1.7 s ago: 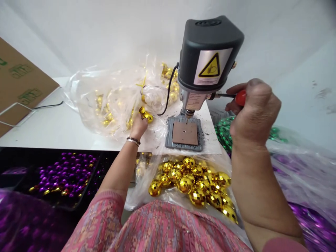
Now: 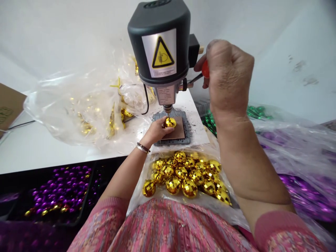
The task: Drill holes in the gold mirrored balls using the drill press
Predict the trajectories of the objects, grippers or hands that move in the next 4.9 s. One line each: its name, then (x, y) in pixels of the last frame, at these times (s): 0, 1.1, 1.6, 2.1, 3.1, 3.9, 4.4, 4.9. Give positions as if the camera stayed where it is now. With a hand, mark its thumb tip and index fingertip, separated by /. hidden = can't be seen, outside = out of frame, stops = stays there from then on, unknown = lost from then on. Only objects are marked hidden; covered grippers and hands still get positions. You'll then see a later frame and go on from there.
drill press lever with red knob: (202, 74) (196, 100) (203, 82) (204, 84) (203, 88) (201, 86) (199, 86) (197, 90)
gold mirrored ball: (170, 124) (170, 124) (164, 129) hidden hidden hidden hidden hidden
open clear plastic bag of gold balls: (182, 178) (182, 178) (182, 178) (183, 177) (175, 183) (169, 187) (157, 192) (164, 187)
left hand: (173, 128)/(170, 119) (174, 129)/(172, 122) (170, 135)/(167, 128) (146, 178)/(137, 163) (105, 174)/(93, 155) (143, 229)/(150, 233) (194, 248)/(205, 222) outside/(247, 247)
right hand: (211, 35)/(203, 72) (198, 106)/(187, 106) (215, 57)/(196, 77) (217, 63)/(194, 82) (215, 67)/(197, 90) (210, 61)/(197, 89) (211, 57)/(202, 85) (205, 65)/(196, 87)

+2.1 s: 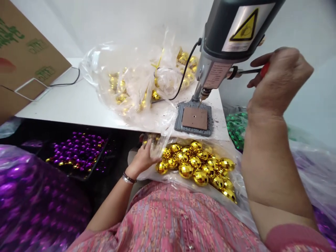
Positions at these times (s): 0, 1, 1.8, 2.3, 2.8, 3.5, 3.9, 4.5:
drill press lever with red knob: (258, 71) (255, 75) (256, 72) (254, 71) (249, 75) (249, 73) (251, 75) (251, 77)
open clear plastic bag of gold balls: (192, 167) (185, 168) (180, 168) (172, 167) (174, 168) (184, 179) (189, 165) (189, 165)
left hand: (159, 155)/(153, 141) (127, 140)/(122, 121) (156, 190)/(160, 197) (204, 214)/(216, 200) (248, 240)/(246, 236) (202, 151)/(210, 147) unknown
right hand: (283, 51)/(249, 67) (278, 55)/(250, 75) (276, 47)/(253, 72) (280, 43)/(259, 69) (269, 51)/(252, 70) (264, 59)/(245, 72) (263, 63)/(246, 76) (265, 63)/(247, 78)

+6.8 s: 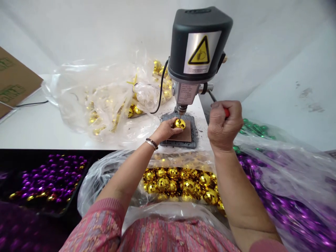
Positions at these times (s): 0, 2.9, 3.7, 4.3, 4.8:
drill press lever with red knob: (218, 104) hidden (220, 97) (218, 94) (216, 84)
gold mirrored ball: hidden hidden (149, 127) (154, 129) (170, 124)
crumpled clear plastic bag of gold balls: (94, 105) (106, 100) (103, 97) stops
left hand: (182, 130)/(180, 120) (87, 120)/(87, 119) (83, 120)/(76, 115) (157, 135)/(153, 127) (173, 125)/(170, 125)

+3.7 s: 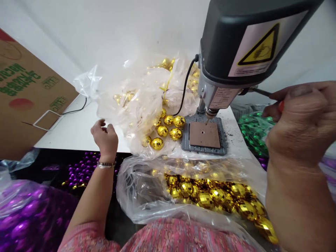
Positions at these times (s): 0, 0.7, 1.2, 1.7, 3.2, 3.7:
drill press lever with red knob: (273, 98) (270, 95) (264, 80) (259, 69) (266, 106) (282, 84)
gold mirrored ball: (175, 134) (177, 133) (196, 129) (200, 127) (204, 129) (202, 138)
left hand: (111, 126)/(106, 121) (179, 138)/(175, 131) (199, 129)/(194, 129) (203, 130)/(198, 125) (207, 136)/(201, 120) (205, 148)/(203, 136)
right hand: (301, 92)/(270, 99) (293, 88)/(269, 98) unknown

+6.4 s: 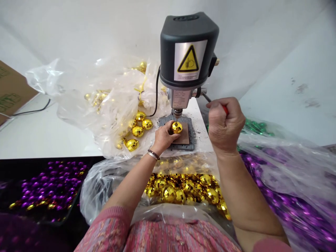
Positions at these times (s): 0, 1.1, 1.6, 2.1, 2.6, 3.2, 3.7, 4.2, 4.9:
drill press lever with red knob: (214, 104) (216, 89) (215, 91) (214, 93) (215, 92) (214, 94) (212, 85) (210, 78) (215, 81)
gold mirrored ball: (148, 124) (148, 124) (148, 124) (161, 124) (171, 128) (170, 125) (167, 125) (170, 127) (176, 128)
left hand: (178, 135)/(176, 122) (176, 140)/(174, 129) (145, 126)/(148, 118) (164, 128)/(163, 121) (175, 131)/(173, 128) (175, 131)/(173, 124) (170, 125)/(169, 120) (174, 130)/(173, 123) (178, 135)/(177, 121)
right hand: (215, 102)/(206, 108) (233, 67)/(216, 84) (232, 73)/(218, 89) (232, 72)/(215, 91) (232, 71)/(217, 92) (228, 75)/(216, 94) unknown

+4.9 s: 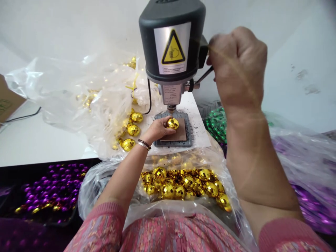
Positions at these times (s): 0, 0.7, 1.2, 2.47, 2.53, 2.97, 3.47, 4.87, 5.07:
drill press lever with red knob: (207, 72) (203, 100) (199, 104) (207, 87) (208, 87) (206, 85) hidden (206, 99) (205, 102)
gold mirrored ball: (173, 125) (174, 124) (174, 124) (160, 162) stops
gold mirrored ball: (128, 145) (128, 145) (128, 145) (136, 134) (141, 133) (162, 124) (168, 123) (173, 124) (173, 124)
left hand: (175, 132)/(173, 117) (176, 131)/(173, 117) (175, 132)/(174, 117) (143, 140)/(141, 126) (147, 140)/(145, 123) (163, 123)/(164, 116) (171, 128)/(169, 119) (177, 129)/(174, 120) (177, 130)/(174, 120)
right hand: (215, 37)/(220, 61) (205, 105)/(197, 106) (204, 111)/(195, 113) (224, 65)/(212, 84) (224, 64)/(212, 85) (221, 62)/(213, 86) unknown

